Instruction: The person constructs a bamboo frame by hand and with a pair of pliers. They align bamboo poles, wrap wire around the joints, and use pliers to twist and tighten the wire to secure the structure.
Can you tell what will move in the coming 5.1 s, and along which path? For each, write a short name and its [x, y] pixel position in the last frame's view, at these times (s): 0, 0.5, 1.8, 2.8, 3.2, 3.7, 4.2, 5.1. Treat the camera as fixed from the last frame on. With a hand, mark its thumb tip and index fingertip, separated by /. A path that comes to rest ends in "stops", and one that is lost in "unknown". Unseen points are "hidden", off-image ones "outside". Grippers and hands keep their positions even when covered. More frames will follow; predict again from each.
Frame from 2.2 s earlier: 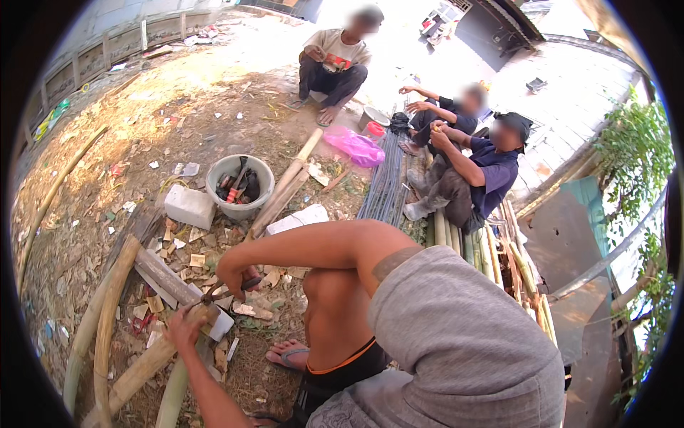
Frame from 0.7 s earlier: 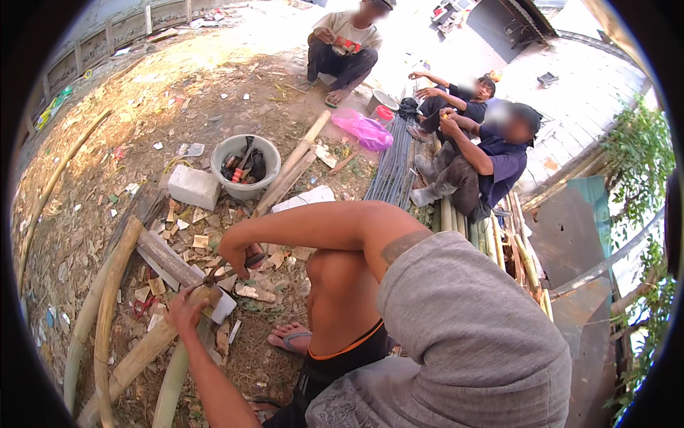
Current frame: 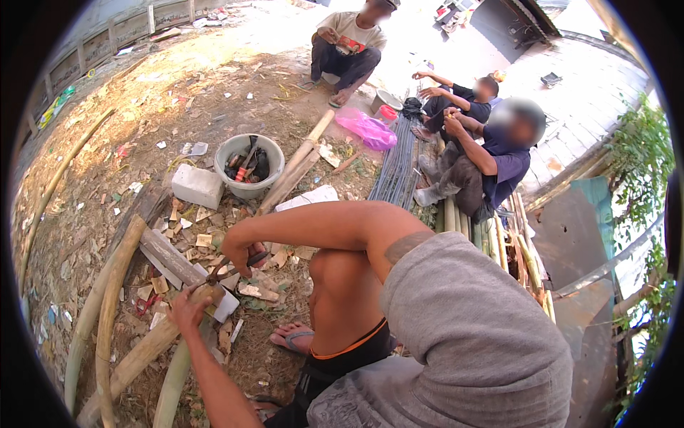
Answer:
long metal pliers: [230, 267] [233, 269] [224, 255] [223, 254] [218, 243] [223, 253] [225, 259] [232, 251]
right hand: [250, 280]/[253, 270] [258, 272]/[253, 259] [234, 239]/[231, 227] [247, 243]/[227, 235] [222, 219]/[207, 215] [238, 240]/[229, 227] [245, 245]/[231, 235] [248, 230]/[244, 234]

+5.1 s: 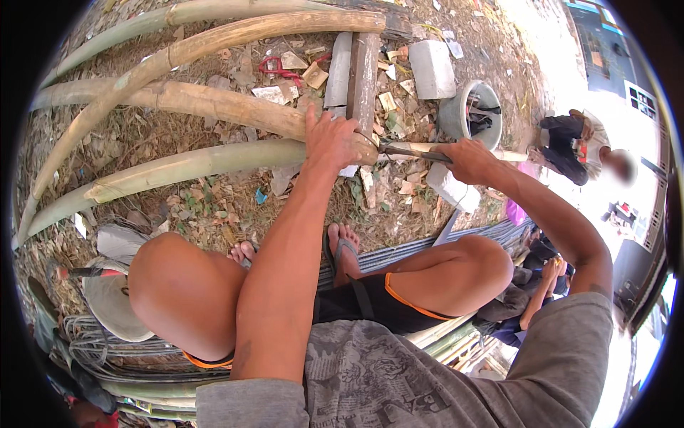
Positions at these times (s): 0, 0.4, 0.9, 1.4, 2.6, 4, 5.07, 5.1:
long metal pliers: [416, 151] [416, 150] [417, 156] [420, 166] [426, 167] [417, 158] [406, 163] [404, 166]
right hand: [451, 165]/[439, 157] [453, 159]/[432, 147] [442, 165]/[433, 155] [439, 190]/[441, 180] [445, 195]/[448, 195] [441, 171]/[448, 155] [416, 179]/[426, 170] [415, 180]/[420, 180]

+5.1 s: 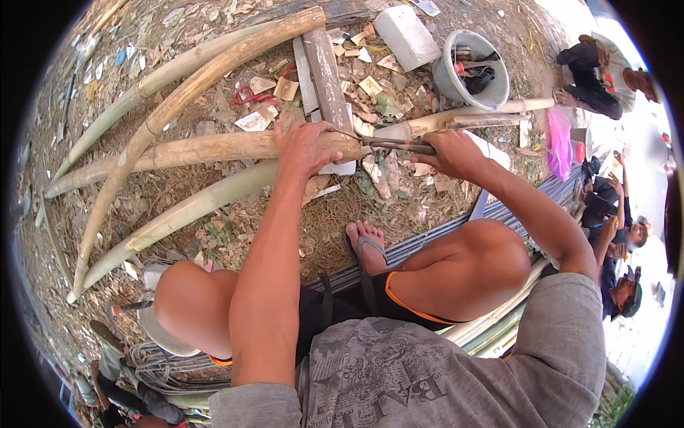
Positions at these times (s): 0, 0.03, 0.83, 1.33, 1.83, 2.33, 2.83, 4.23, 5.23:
long metal pliers: [402, 146] [401, 148] [360, 166] [387, 157] [395, 161] [375, 140] [375, 140] [373, 147] [387, 189]
left hand: [338, 159]/[331, 133] [339, 158]/[332, 131] [327, 157]/[316, 128] [326, 142]/[310, 119] [360, 176]/[355, 181] [352, 177]/[346, 178] [359, 179]/[353, 180] [365, 179]/[362, 179] [368, 184]/[355, 191]
right hand: [417, 159]/[427, 146] [415, 161]/[425, 159] [385, 190]/[381, 188] [407, 185]/[404, 170] [412, 189]/[411, 167] [417, 163]/[398, 139] [417, 161]/[398, 137] [396, 168]/[408, 164] [398, 201]/[390, 193]

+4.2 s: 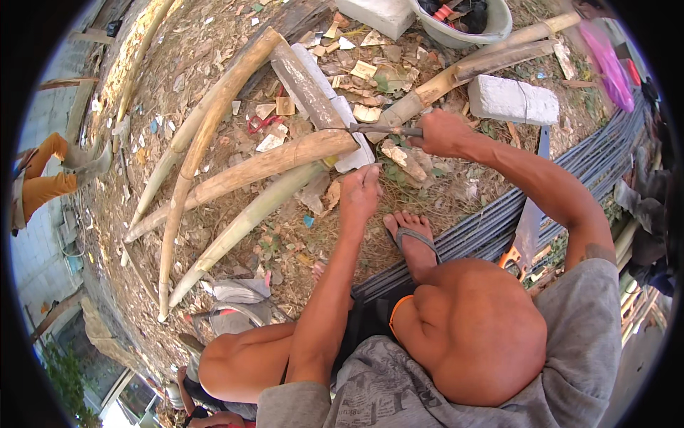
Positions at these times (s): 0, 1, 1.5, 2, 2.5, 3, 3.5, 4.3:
long metal pliers: [389, 131] [421, 171] [357, 163] [369, 146] [414, 156] [421, 158] [428, 172] [428, 172]
left hand: [375, 168]/[379, 168] [373, 173]/[367, 183] [237, 141]/[243, 135] [270, 149]/[266, 138] [345, 151]/[338, 142] [413, 186]/[413, 176] [432, 192]/[415, 171] [374, 191]/[382, 204]
right hand: [412, 146]/[427, 137] [425, 181]/[420, 174] [382, 187]/[374, 163] [391, 173]/[389, 142] [416, 185]/[430, 155] [414, 169]/[413, 173] [523, 129]/[521, 131] [442, 189]/[448, 187]

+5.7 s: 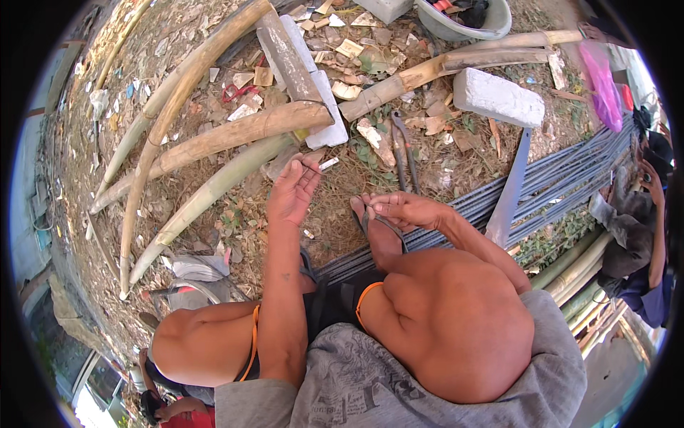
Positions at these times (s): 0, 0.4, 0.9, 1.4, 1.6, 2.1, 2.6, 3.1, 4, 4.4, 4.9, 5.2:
thin piece of tie wire: [358, 200] [362, 180] [357, 152] [346, 161] [319, 164] [163, 153] [150, 131] [145, 123] [161, 142] [158, 149] [158, 166] [159, 166]
left hand: [296, 163]/[303, 156] [301, 159]/[303, 156] [297, 157]/[300, 161] [323, 178]/[319, 175] [284, 195]/[280, 193] [156, 180]/[166, 179] [158, 177]/[172, 170] [146, 166]/[164, 164] [141, 172]/[155, 162] [145, 170]/[170, 168] stops
right hand: [374, 207]/[368, 218] [385, 181]/[377, 178] [394, 148]/[385, 147] [388, 155]/[389, 153] [365, 150]/[363, 142] [185, 141]/[188, 134] [183, 74]/[193, 69] [139, 107]/[144, 104] [158, 131]/[163, 133] [148, 137]/[150, 127] [140, 151]/[148, 145] [136, 153]/[145, 156]

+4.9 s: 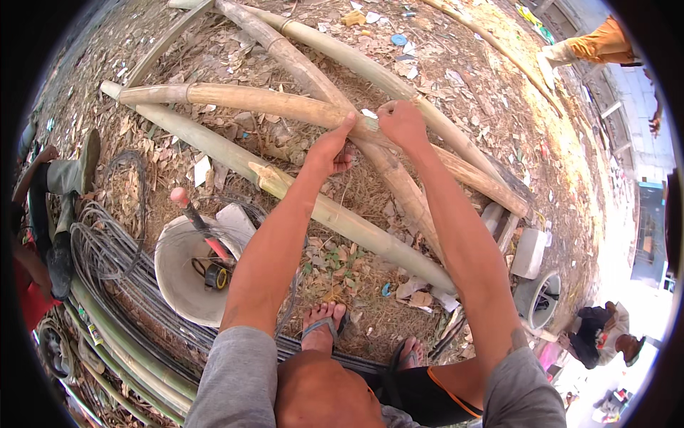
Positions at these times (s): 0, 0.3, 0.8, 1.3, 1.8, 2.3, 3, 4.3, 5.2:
left hand: [354, 114]/[354, 140] [349, 119]/[354, 144] [348, 151]/[353, 155] [356, 132]/[358, 135] [350, 112]/[363, 144] [364, 137]/[363, 133] [366, 135]/[363, 130] [351, 128]/[360, 124] [362, 131]/[366, 125]
right hand: [381, 111]/[382, 114] [385, 110]/[375, 119] [380, 121]/[379, 122] [377, 138]/[381, 127] [366, 132]/[376, 134] [375, 129]/[377, 130] [372, 138]/[377, 129] [369, 145]/[371, 143] [363, 137]/[371, 140]

